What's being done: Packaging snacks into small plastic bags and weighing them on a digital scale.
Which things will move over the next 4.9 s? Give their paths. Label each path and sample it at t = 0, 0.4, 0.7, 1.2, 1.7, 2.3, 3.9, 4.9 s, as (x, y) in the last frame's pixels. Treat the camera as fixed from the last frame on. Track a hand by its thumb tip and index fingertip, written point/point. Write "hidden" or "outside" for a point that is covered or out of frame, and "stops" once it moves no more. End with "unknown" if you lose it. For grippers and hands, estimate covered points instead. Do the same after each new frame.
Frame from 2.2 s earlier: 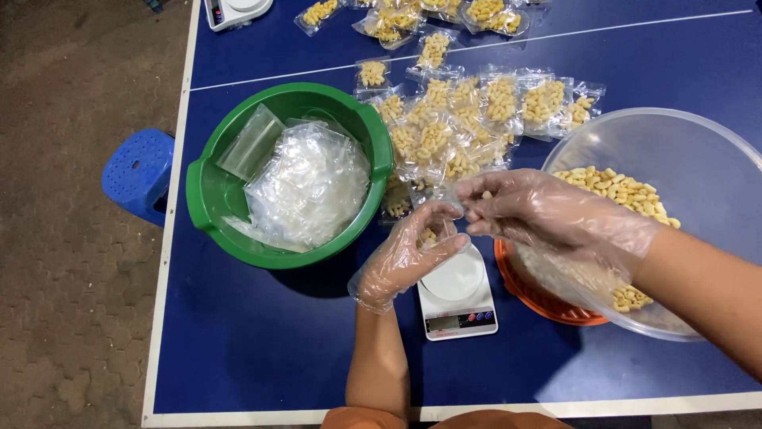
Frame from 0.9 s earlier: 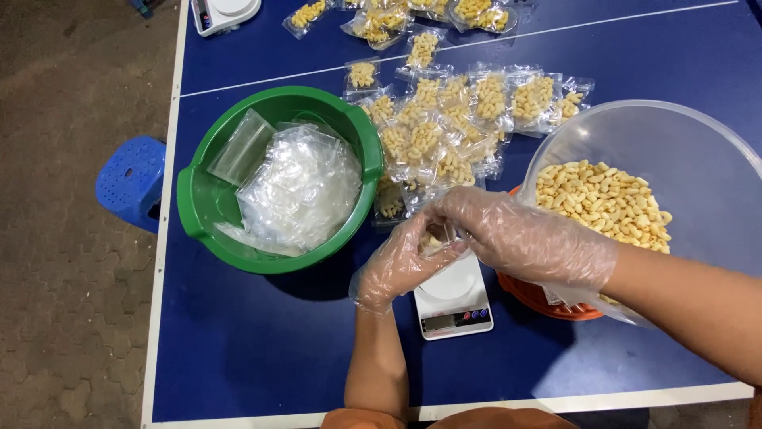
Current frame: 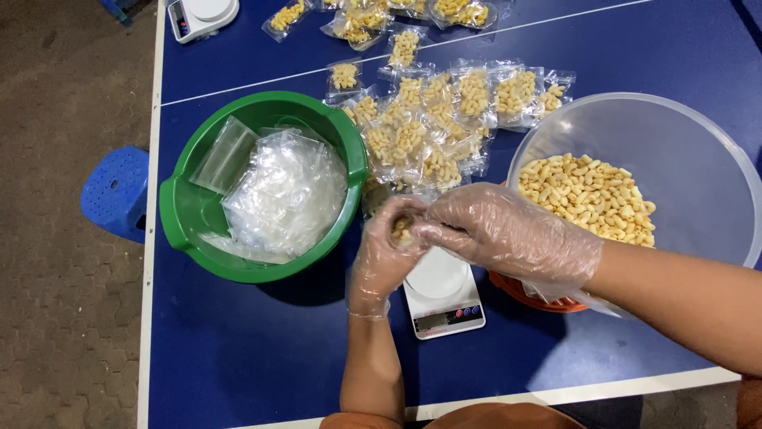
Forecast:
small clear plastic snack bag: (404, 231) (393, 231) (393, 232) (398, 228) (399, 231) (403, 228) (420, 246) (416, 245)
left hand: (444, 238)/(430, 212) (432, 224)/(408, 217) (431, 225)/(410, 225) (439, 227)/(414, 216) (438, 227)/(415, 215) (441, 229)/(421, 212) (451, 258)/(445, 241) (451, 251)/(437, 213)
right hand: (420, 231)/(438, 241) (441, 210)/(479, 246) (545, 196)/(571, 208) (507, 243)/(513, 224) (523, 235)/(523, 210) (525, 214)/(533, 211) (439, 234)/(438, 234) (415, 230)/(408, 234)

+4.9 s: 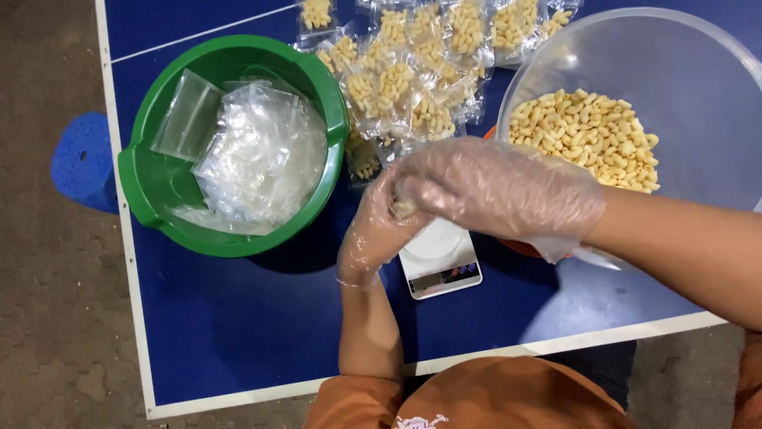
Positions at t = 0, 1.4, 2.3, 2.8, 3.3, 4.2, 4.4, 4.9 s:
small clear plastic snack bag: (404, 205) (394, 193) (399, 183) (419, 211) (422, 206) (432, 220) (431, 222) (425, 215)
left hand: (443, 210)/(426, 168) (437, 199)/(404, 160) (439, 185)/(408, 139) (453, 229)/(453, 183) (460, 219)/(458, 175) (485, 242)/(478, 177) (479, 238)/(469, 173) (473, 228)/(456, 157)
right hand: (399, 190)/(392, 195) (525, 175)/(529, 153) (512, 154)/(520, 155) (533, 142)/(555, 155) (494, 154)/(499, 133) (428, 221)/(438, 206) (427, 229)/(437, 211) (444, 217)/(421, 206)

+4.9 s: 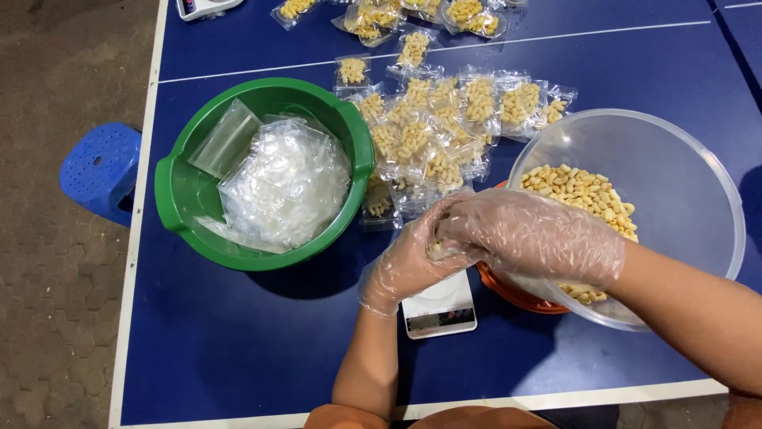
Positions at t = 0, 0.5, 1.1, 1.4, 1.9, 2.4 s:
small clear plastic snack bag: (439, 248) (435, 234) (444, 248) (436, 233) (437, 246) hidden
left hand: (482, 264)/(471, 200) (469, 250)/(458, 185) (479, 263)/(471, 191) (470, 250)/(461, 194) (475, 258)/(458, 187) (504, 340)/(515, 267)
right hand: (458, 250)/(437, 238) (449, 241)/(463, 241) (457, 247)/(452, 242) (472, 224)/(427, 208) (443, 241)/(428, 232) (456, 389)/(482, 343)

